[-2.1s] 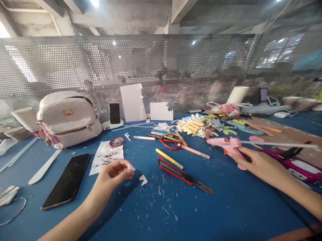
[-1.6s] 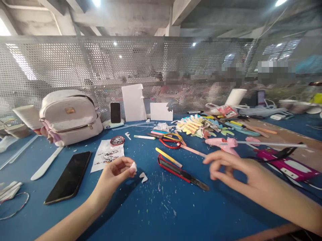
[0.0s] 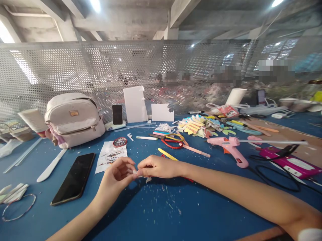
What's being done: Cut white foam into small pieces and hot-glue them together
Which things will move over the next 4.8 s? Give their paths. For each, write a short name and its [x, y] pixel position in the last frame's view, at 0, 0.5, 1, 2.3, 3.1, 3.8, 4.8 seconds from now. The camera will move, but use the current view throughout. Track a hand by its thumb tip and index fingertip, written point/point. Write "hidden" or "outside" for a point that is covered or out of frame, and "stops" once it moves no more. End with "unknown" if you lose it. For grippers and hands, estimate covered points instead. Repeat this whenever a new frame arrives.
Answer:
small white foam triangle: [137, 173] [134, 169] [133, 170] [137, 175] [137, 173] [137, 172] [132, 166]
left hand: [139, 172]/[133, 165] [136, 168]/[129, 164] [136, 168]/[127, 167] [139, 172]/[130, 168] [139, 171]/[131, 169] [139, 169]/[133, 170] [136, 166]/[132, 164]
right hand: [135, 175]/[149, 177] [136, 162]/[150, 166] [136, 166]/[149, 171] [135, 174]/[146, 180] [145, 139]/[152, 146] [162, 122]/[164, 118] [220, 156]/[223, 163]

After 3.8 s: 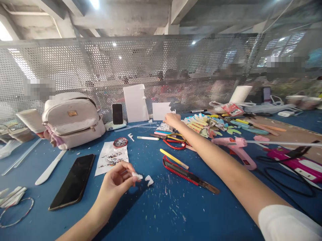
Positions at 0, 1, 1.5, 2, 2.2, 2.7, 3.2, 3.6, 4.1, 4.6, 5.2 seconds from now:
pink hot glue gun: [235, 145] [235, 145] [235, 145] [231, 132] [206, 129] [166, 152] [165, 159] stops
small white foam triangle: [138, 176] [132, 169] [128, 165] [131, 166] [133, 166] [139, 175] [141, 179] stops
left hand: [140, 174]/[133, 174] [137, 170]/[133, 167] [132, 165]/[127, 163] [132, 165]/[128, 164] [132, 167]/[128, 166] [137, 175]/[133, 174] [141, 178]/[136, 178] stops
right hand: [163, 121]/[165, 118] [226, 158]/[229, 166] [230, 153]/[240, 159] [226, 138]/[228, 150] [210, 135]/[215, 151] [171, 157]/[180, 167] [171, 164]/[178, 171] [171, 163]/[179, 171] [173, 165]/[182, 171] stops

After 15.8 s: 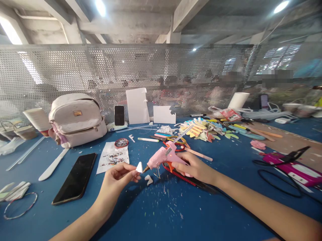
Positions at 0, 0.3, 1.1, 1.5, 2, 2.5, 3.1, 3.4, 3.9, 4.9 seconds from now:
small white foam triangle: [139, 167] [140, 169] [141, 171] [137, 168] [138, 169] [139, 170] [139, 170] [139, 171] [138, 170] [141, 176]
left hand: [140, 169]/[137, 172] [139, 169]/[137, 171] [140, 171]/[138, 173] [138, 168]/[134, 168] [140, 170]/[139, 171] [141, 170]/[139, 173] [141, 170]/[139, 173] [141, 171]/[139, 173] [141, 171]/[136, 172] [143, 175]/[140, 178]
right hand: [170, 164]/[179, 170] [170, 164]/[178, 170] [173, 158]/[183, 166] [172, 158]/[183, 166] [171, 164]/[177, 170] [170, 165]/[175, 170] [170, 164]/[177, 170] [172, 161]/[178, 167] [173, 159]/[181, 165] [169, 163]/[177, 169]

